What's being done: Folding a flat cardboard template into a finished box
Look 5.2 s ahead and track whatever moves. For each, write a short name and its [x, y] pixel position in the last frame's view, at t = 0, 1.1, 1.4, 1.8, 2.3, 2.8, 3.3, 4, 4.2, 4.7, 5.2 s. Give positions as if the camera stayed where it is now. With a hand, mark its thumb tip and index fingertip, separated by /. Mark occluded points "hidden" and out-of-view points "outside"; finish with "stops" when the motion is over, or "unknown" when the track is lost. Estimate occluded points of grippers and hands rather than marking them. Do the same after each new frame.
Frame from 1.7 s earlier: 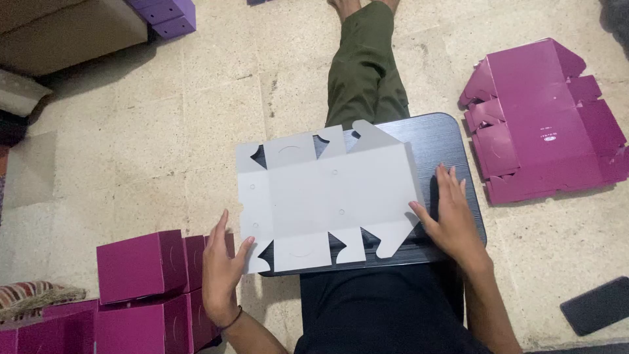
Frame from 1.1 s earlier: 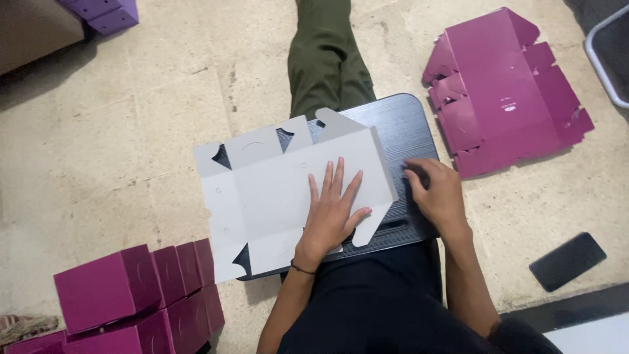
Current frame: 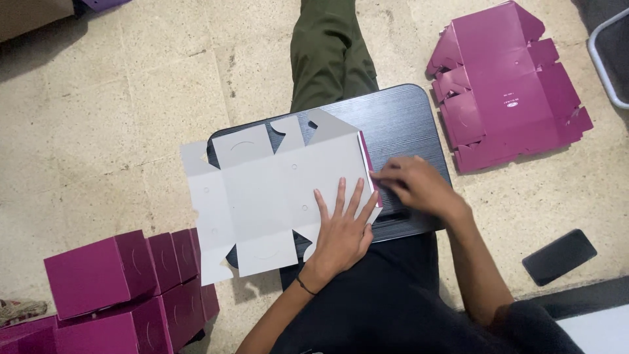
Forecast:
white and magenta cardboard box template: [280, 195] [278, 180] stops
left hand: [369, 226]/[380, 191] [368, 208]/[371, 187] [370, 208]/[372, 186] [371, 208]/[372, 184] [371, 209]/[372, 184] [372, 209]/[372, 185] [374, 209]/[374, 185] [370, 212]/[371, 187] [371, 213]/[372, 187] [373, 214]/[374, 187] [375, 216]/[375, 183]
right hand: [384, 184]/[375, 182] [363, 125]/[367, 122] [366, 126]/[370, 127] [370, 143]/[373, 144] [374, 171]/[379, 170] [377, 192]/[381, 186] [373, 191]/[378, 177] [367, 126]/[375, 137] [364, 130]/[375, 133] [360, 129]/[352, 112] [366, 133]/[362, 140]

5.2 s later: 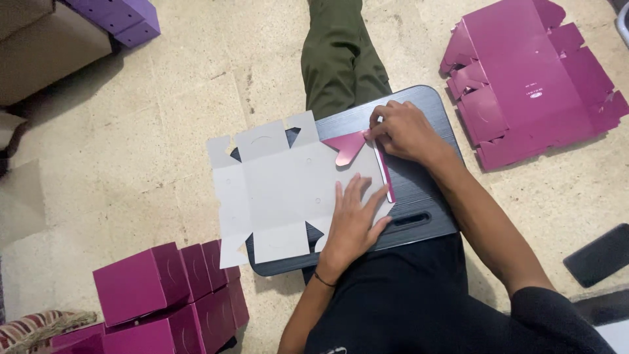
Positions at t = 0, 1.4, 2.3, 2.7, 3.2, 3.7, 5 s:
white and magenta cardboard box template: [298, 187] [293, 188] [295, 187] [289, 193] [281, 198] [288, 199] [292, 195]
left hand: [390, 217]/[388, 184] [384, 190]/[363, 157] [353, 189]/[352, 160] [333, 202]/[342, 172] [320, 209]/[331, 181] [349, 209]/[334, 172] [346, 211]/[351, 188]
right hand: [378, 136]/[374, 143] [350, 143]/[351, 137] [381, 175]/[382, 170] [387, 224]/[384, 207] [367, 220]/[368, 217] [381, 200]/[391, 197] [364, 209]/[369, 204]

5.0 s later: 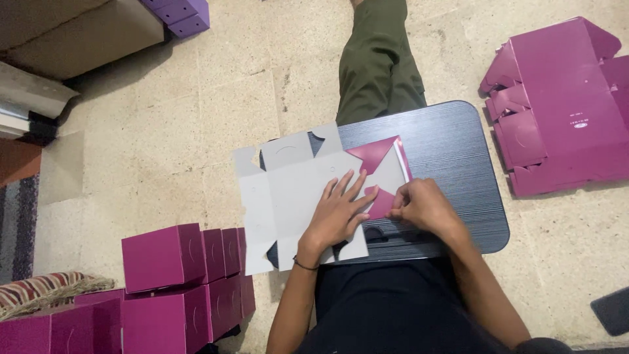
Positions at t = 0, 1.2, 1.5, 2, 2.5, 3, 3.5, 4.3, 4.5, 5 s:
white and magenta cardboard box template: [318, 195] [348, 189] [350, 184] [351, 186] [352, 181] [370, 161] [378, 166] [379, 162] stops
left hand: [370, 217]/[378, 194] [379, 222]/[376, 220] [374, 210]/[360, 185] [374, 208]/[367, 192] [361, 212]/[364, 191] [341, 191]/[368, 174] [352, 191]/[361, 188] [364, 201]/[381, 198] [371, 201]/[382, 197] [375, 203]/[380, 198]
right hand: [388, 217]/[394, 213] [401, 215]/[405, 213] [394, 209]/[402, 209] [379, 218]/[396, 215] [418, 150]/[419, 138] [414, 199]/[431, 189] [457, 194]/[453, 193] [422, 184]/[419, 176] [418, 172]/[424, 171] [420, 195]/[430, 198]

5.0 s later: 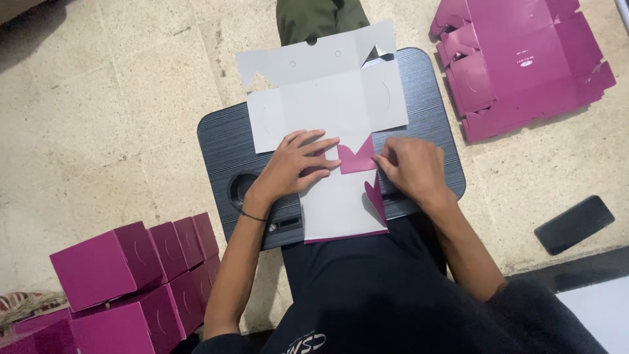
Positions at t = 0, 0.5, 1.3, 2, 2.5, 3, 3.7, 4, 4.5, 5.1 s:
white and magenta cardboard box template: [329, 128] [336, 124] [355, 134] [346, 139] [347, 139] [344, 139] [301, 135] [299, 136] [301, 136] [304, 151]
left hand: [332, 174]/[337, 168] [324, 171]/[334, 165] [336, 147]/[340, 144] [343, 153]/[337, 136] [343, 153]/[338, 144] [343, 154]/[338, 144] [303, 154]/[309, 143] [293, 153]/[303, 145] [342, 180]/[351, 156] [363, 151]/[374, 122]
right hand: [378, 159]/[388, 161] [413, 131]/[432, 121] [362, 167]/[361, 158] [403, 149]/[410, 151] [393, 158]/[400, 164] [355, 182]/[364, 190] [418, 171]/[417, 160] [383, 207]/[371, 192] [386, 158]/[400, 151] [390, 128]/[391, 121]

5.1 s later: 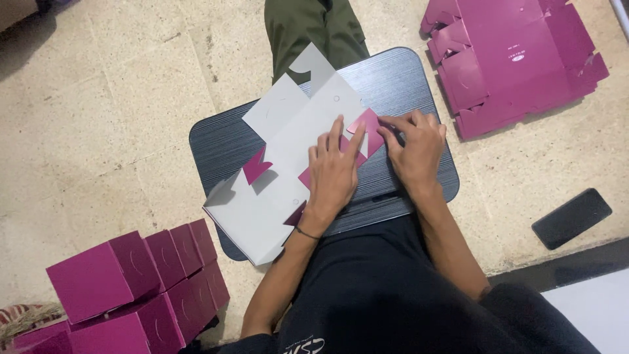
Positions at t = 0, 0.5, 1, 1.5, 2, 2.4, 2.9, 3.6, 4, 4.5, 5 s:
white and magenta cardboard box template: [295, 155] [294, 156] [292, 157] [289, 119] [309, 119] [295, 121] [306, 89] [309, 109] stops
left hand: [353, 153]/[363, 124] [352, 147]/[361, 118] [352, 148]/[360, 117] [330, 161]/[363, 143] [320, 187]/[335, 181] [309, 195]/[324, 179] [323, 168]/[339, 155] [324, 190]/[319, 184] [337, 181]/[316, 186] stops
right hand: [380, 130]/[381, 122] [390, 130]/[402, 134] [379, 146]/[387, 152] [405, 137]/[411, 142] [409, 140]/[405, 135] [355, 188]/[350, 158] [385, 138]/[371, 130] [350, 192]/[348, 189] [366, 160]/[369, 156] [362, 153]/[374, 155] [369, 196]/[379, 196]

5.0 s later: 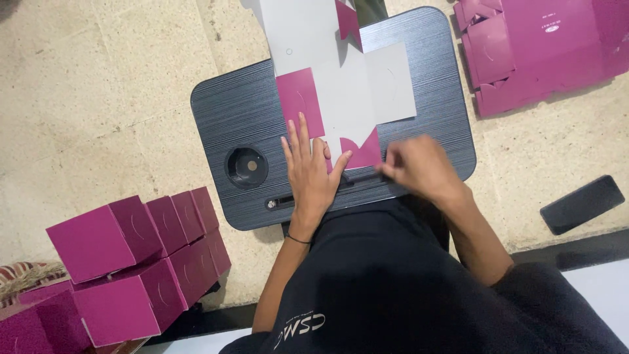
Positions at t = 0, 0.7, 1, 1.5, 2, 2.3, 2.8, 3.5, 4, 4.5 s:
white and magenta cardboard box template: [325, 74] [344, 69] [349, 67] [367, 96] [367, 96] [366, 97] [367, 96] [375, 85] [310, 62] [299, 86]
left hand: [351, 152]/[327, 159] [353, 161]/[335, 126] [348, 166]/[330, 123] [360, 168]/[362, 139] [368, 174]/[379, 150] [368, 174]/[380, 148] [369, 174]/[380, 148] [365, 158]/[380, 137] [355, 110]/[338, 86] [325, 87]/[312, 125]
right hand: [382, 172]/[392, 172] [416, 113]/[432, 103] [422, 116]/[433, 107] [389, 152]/[387, 143] [413, 110]/[419, 106] [411, 102]/[422, 104] [411, 138]/[419, 138] [403, 163]/[410, 163] [424, 119]/[431, 126] [318, 207]/[338, 175]

